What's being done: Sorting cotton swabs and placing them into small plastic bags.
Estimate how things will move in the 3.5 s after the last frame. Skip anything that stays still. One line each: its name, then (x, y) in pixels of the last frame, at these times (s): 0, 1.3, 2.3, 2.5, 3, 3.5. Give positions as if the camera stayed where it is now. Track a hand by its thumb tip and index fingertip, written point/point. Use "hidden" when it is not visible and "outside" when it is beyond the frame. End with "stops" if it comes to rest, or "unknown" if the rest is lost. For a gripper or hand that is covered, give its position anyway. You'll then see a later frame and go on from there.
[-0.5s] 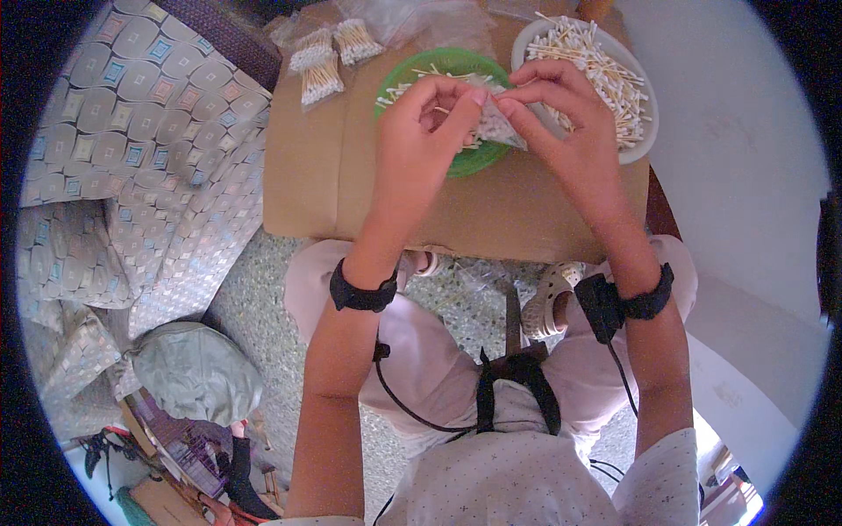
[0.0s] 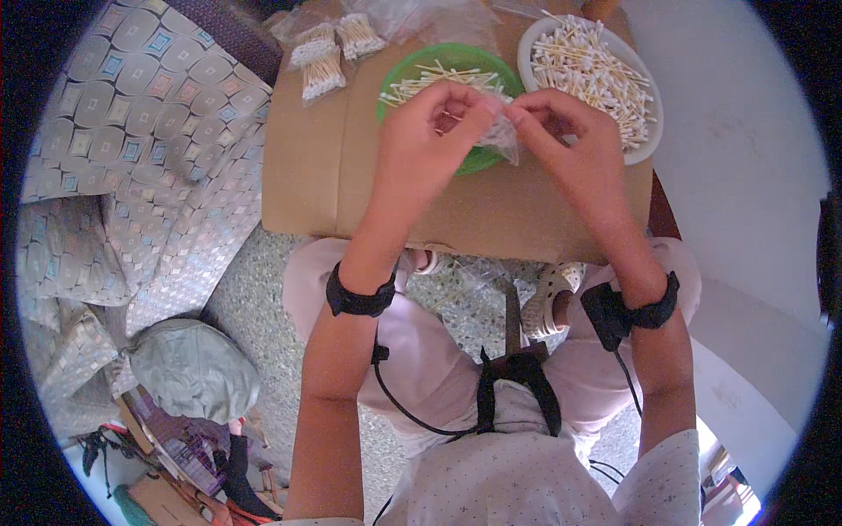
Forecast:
small clear plastic bag of cotton swabs: (499, 130) (495, 122) (498, 128) (500, 135) (494, 153) (503, 164)
right hand: (514, 117)/(517, 111) (515, 119)/(505, 115) (515, 118)/(518, 110) (512, 115)/(514, 103) (508, 124)/(508, 108) (525, 130)/(508, 122)

